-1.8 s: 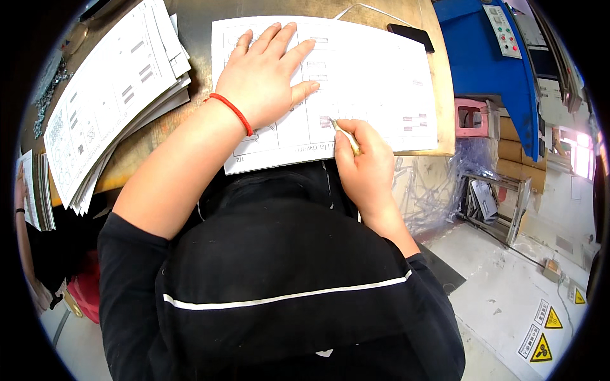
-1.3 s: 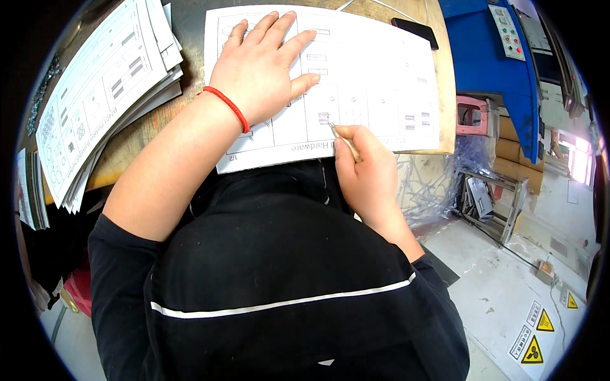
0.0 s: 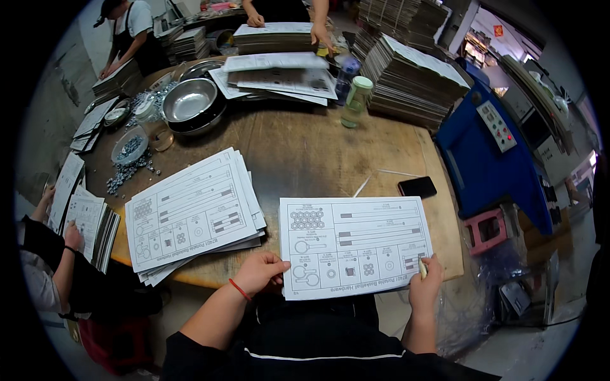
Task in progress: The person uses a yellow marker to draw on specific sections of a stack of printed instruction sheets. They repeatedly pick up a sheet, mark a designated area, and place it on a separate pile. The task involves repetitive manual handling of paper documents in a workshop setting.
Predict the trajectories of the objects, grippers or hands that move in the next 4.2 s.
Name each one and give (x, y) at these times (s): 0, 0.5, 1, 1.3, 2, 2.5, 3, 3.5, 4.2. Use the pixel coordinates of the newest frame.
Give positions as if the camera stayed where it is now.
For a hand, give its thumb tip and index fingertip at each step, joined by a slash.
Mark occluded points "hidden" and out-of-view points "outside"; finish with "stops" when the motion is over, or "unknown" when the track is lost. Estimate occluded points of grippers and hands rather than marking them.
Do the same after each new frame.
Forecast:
yellow marker: (422, 268) (424, 262) (422, 263) (383, 273) (362, 287) (357, 280) (356, 284) (429, 273) (407, 262)
printed instruction sheet: (356, 246) (308, 232) (201, 203) (198, 213) (198, 213) (198, 213) (198, 213) (198, 213) hidden
printed instruction sheet: hidden (356, 246) (356, 246) (356, 246) (356, 246) (356, 246) (356, 246) (355, 244) (230, 166)
left hand: (289, 264)/(284, 272) (225, 239)/(227, 242) (142, 227)/(133, 220) (318, 230)/(323, 198) (347, 243)/(347, 212) (349, 243)/(349, 213) (343, 245)/(345, 216) (284, 274)/(279, 278) (161, 225)/(165, 215)
right hand: (421, 276)/(425, 261) (421, 270)/(424, 254) (422, 270)/(423, 254) (379, 275)/(378, 264) (359, 286)/(359, 282) (353, 280)/(353, 273) (353, 287)/(353, 279) (426, 279)/(430, 266) (404, 270)/(404, 253)

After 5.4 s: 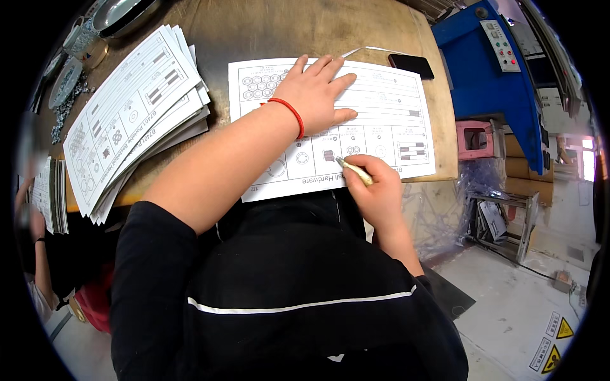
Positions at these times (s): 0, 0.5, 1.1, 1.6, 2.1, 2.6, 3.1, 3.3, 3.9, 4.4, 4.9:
yellow marker: (356, 170) (345, 168) (342, 168) (336, 168) (398, 168) (415, 167) (417, 160) (407, 157) (351, 168) (350, 183) (333, 170)
printed instruction sheet: (334, 126) (334, 126) (334, 126) (334, 126) (334, 126) (316, 124) (126, 102) (134, 95) (139, 117) stops
right hand: (348, 168)/(350, 159) (336, 166)/(340, 160) (333, 166)/(334, 161) (329, 165)/(331, 162) (394, 171)/(396, 155) (413, 172)/(417, 155) (412, 166)/(414, 147) (398, 163)/(399, 143) (343, 168)/(343, 159) (343, 181)/(341, 173) (330, 170)/(328, 161)

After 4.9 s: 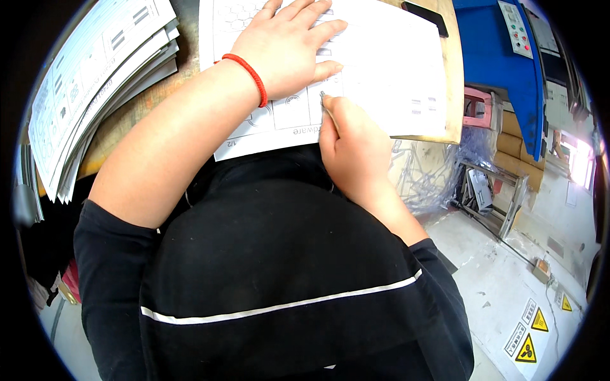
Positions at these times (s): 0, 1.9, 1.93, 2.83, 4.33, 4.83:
yellow marker: (332, 116) (353, 113) (353, 115) (350, 119) (432, 124) (417, 113)
printed instruction sheet: hidden (329, 58) (329, 58) (329, 58) (338, 66) (100, 51)
left hand: (332, 65)/(335, 21) (323, 49)/(329, 6) (325, 53)/(328, 10) (324, 59)/(321, 12) (209, 102)/(209, 113) (35, 155)/(33, 145)
right hand: (327, 116)/(326, 105) (344, 111)/(345, 102) (343, 112)/(345, 103) (340, 118)/(343, 110) (425, 128)/(431, 111) (410, 120)/(415, 98)

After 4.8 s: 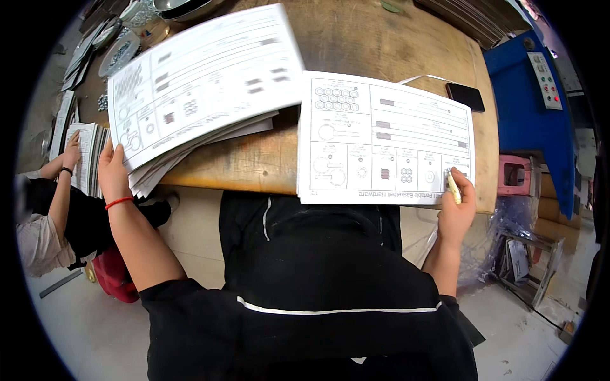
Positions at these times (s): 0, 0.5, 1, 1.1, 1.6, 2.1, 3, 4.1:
yellow marker: (454, 187) (416, 182) (400, 186) (398, 186) (393, 186) (389, 194) (461, 191) (403, 188)
printed instruction sheet: (198, 84) (203, 100) (203, 100) (203, 100) (203, 100) (203, 100) (203, 100) hidden
printed instruction sheet: (391, 143) (391, 143) (391, 143) (391, 143) (391, 143) (391, 143) (374, 142) (204, 98)
left hand: (120, 143)/(119, 133) (329, 110)/(338, 81) unknown
right hand: (448, 193)/(452, 174) (406, 184)/(412, 168) (393, 183)/(394, 178) (391, 184)/(394, 179) (387, 186)/(388, 179) (383, 193)/(386, 186) (456, 197)/(460, 181) (397, 186)/(398, 178)

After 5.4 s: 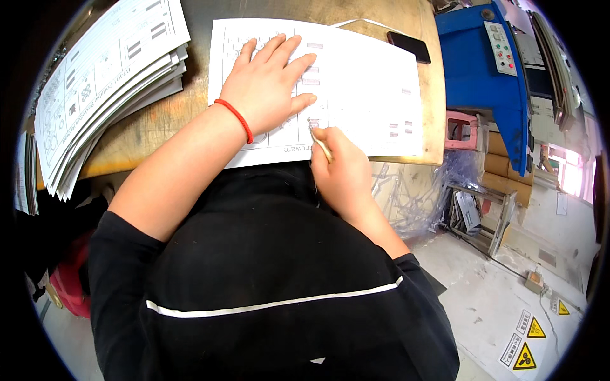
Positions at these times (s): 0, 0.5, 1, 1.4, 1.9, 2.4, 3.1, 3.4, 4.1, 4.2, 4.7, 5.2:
yellow marker: (322, 145) (413, 150) (402, 150) (405, 146) (330, 136) (326, 150) (311, 142) (334, 142) (319, 145) (346, 142) (403, 138) (393, 130)
printed instruction sheet: (318, 90) (319, 96) (218, 33) (105, 64) (102, 73) (102, 73) (102, 73) (102, 73) (102, 73) (102, 73) (102, 73) hidden
printed instruction sheet: hidden hidden (314, 89) (314, 89) (314, 89) (314, 89) (314, 89) (314, 89) (314, 89) (314, 89) (303, 92) (105, 65)
left hand: (305, 90)/(308, 55) (210, 122)/(208, 128) (84, 112)/(87, 99) (41, 151)/(27, 150) (305, 90)/(311, 54) (305, 90)/(310, 54) unknown
right hand: (319, 147)/(317, 135) (406, 153)/(412, 136) (395, 154)/(401, 139) (399, 151)/(405, 131) (322, 136)/(322, 126) (318, 149)/(319, 140) (307, 141)/(308, 131) (323, 141)/(325, 131) (320, 146)/(317, 137) (342, 144)/(340, 128) (403, 144)/(408, 129) (389, 139)/(392, 119)

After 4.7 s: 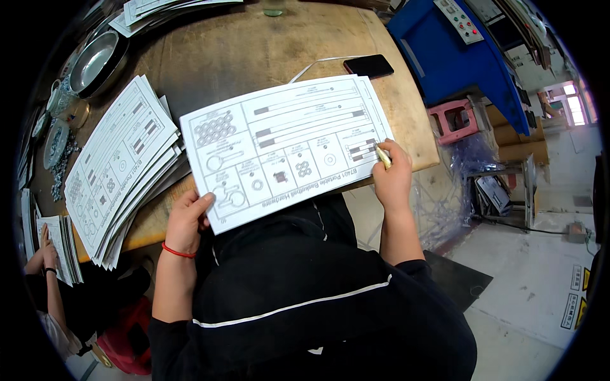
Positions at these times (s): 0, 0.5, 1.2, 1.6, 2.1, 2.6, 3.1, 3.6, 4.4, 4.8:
yellow marker: (382, 156) (371, 153) (321, 177) (318, 186) (312, 180) (312, 187) (396, 157) (376, 153) (336, 146) (336, 146)
printed instruction sheet: (284, 148) (120, 156) (125, 167) (125, 167) (125, 167) (125, 167) (125, 167) (125, 167) hidden hidden
printed instruction sheet: (379, 110) (379, 110) (379, 110) (379, 110) (379, 110) (379, 110) (301, 145) (188, 108) (116, 159) (116, 159)
printed instruction sheet: hidden hidden hidden hidden hidden hidden hidden (334, 147) (308, 133) (310, 133)
left hand: (209, 197)/(212, 197) (79, 227)/(72, 229) (294, 205)/(279, 148) (290, 205)/(279, 149) (291, 202)/(281, 147) (290, 200)/(279, 148) (225, 192)/(226, 200) (117, 196)/(111, 180) (240, 179)/(223, 159) (243, 176)/(224, 156)
right hand: (384, 162)/(383, 146) (370, 162)/(366, 143) (314, 178)/(314, 171) (311, 186)/(312, 181) (304, 181)/(305, 175) (306, 189)/(305, 181) (394, 164)/(395, 149) (373, 162)/(372, 144) (336, 151)/(331, 138) (336, 150)/(332, 138)

